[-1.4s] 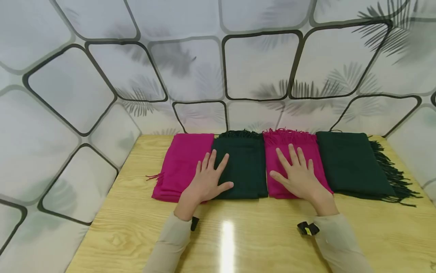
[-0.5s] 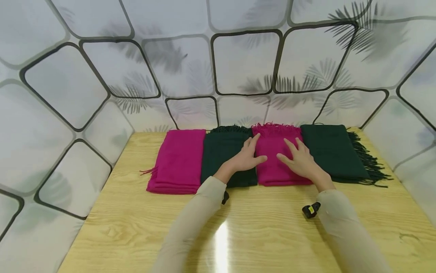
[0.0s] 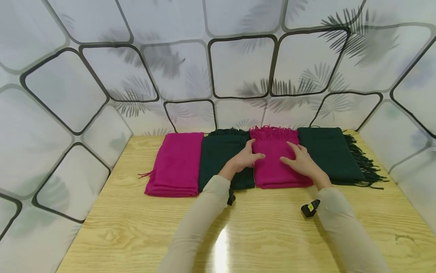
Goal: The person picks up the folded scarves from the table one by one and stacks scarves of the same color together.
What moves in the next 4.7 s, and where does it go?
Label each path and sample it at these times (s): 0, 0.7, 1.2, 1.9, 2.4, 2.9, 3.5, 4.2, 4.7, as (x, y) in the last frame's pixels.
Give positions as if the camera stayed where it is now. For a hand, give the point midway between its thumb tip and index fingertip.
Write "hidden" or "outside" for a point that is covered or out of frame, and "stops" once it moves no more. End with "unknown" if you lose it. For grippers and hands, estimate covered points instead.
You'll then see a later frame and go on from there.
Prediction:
magenta fringed scarf: (277, 158) (278, 158) (278, 158) (276, 158) (276, 160) (276, 159) (276, 158) (278, 159) (287, 165)
left hand: (259, 146) (265, 145) (269, 150) (266, 147) (269, 151) (271, 151) (270, 156) (270, 150) (278, 157)
right hand: (284, 151) (289, 150) (288, 152) (285, 150) (284, 144) (283, 149) (285, 148) (289, 144) (301, 148)

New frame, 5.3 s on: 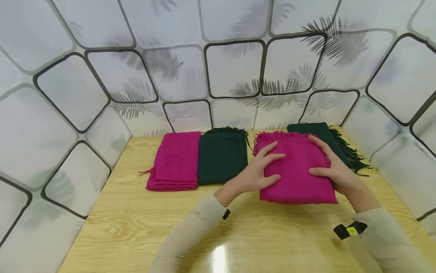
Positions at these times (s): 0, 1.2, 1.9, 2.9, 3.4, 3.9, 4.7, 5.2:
magenta fringed scarf: (294, 168) (309, 208) (311, 208) (313, 211) (315, 214) (314, 207) (313, 206) (310, 203)
left hand: (282, 167) (294, 212) (294, 217) (299, 223) (300, 224) (300, 216) (298, 215) (295, 212)
right hand: (308, 152) (319, 193) (316, 197) (320, 202) (321, 204) (320, 197) stops

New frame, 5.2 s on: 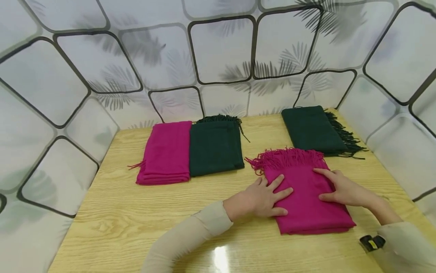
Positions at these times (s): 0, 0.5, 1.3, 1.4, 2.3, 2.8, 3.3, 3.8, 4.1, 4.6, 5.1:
dark green fringed scarf: (313, 130) (313, 130) (313, 130) (313, 130) (314, 132) (312, 132) (304, 132) (299, 133) (296, 133) (289, 132) (282, 132)
left hand: (290, 202) (281, 186) (292, 143) (294, 141) (305, 134) (308, 134) (301, 137) (296, 138) (293, 138) (287, 139) (281, 139)
right hand: (314, 184) (314, 171) (320, 139) (320, 137) (325, 130) (316, 128) (307, 131) (301, 133) (297, 133) (291, 134) (285, 134)

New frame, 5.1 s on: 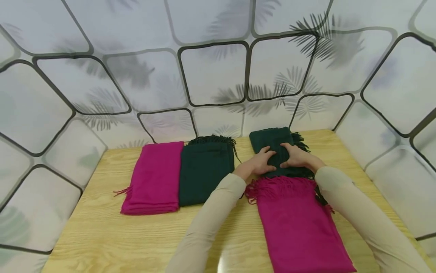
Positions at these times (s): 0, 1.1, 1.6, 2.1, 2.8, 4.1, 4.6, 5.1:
dark green fringed scarf: (277, 153) (264, 156) (259, 156) (256, 155) (255, 155) (243, 155) (232, 166) (224, 186)
right hand: (280, 154) (267, 157) (262, 157) (259, 156) (256, 154) (247, 147) (237, 157) (230, 177)

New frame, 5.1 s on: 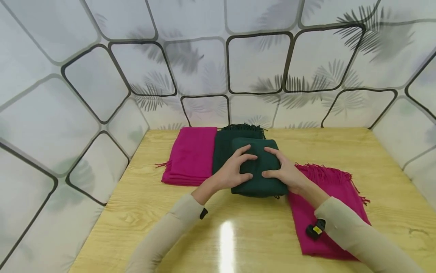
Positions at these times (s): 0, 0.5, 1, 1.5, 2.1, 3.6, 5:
dark green fringed scarf: (257, 167) (250, 184) (248, 198) (248, 212) (247, 225) (246, 210) (246, 214)
left hand: (255, 166) (245, 187) (243, 205) (241, 223) (239, 235) (237, 208) (224, 164)
right hand: (262, 160) (253, 179) (250, 195) (249, 211) (249, 220) (254, 203) (261, 162)

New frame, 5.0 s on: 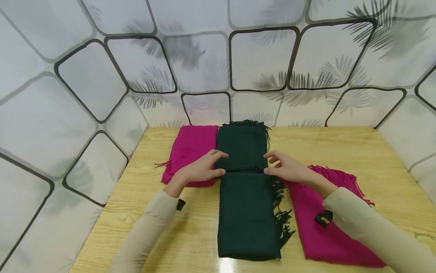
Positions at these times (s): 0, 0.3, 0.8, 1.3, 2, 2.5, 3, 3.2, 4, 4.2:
left hand: (226, 165) (228, 151) (230, 153) (236, 152) (240, 152) (240, 153) (241, 152) (241, 151) (242, 142) (241, 136)
right hand: (264, 163) (261, 152) (256, 149) (258, 150) (252, 150) (247, 150) (248, 149) (248, 146) (250, 137) (252, 133)

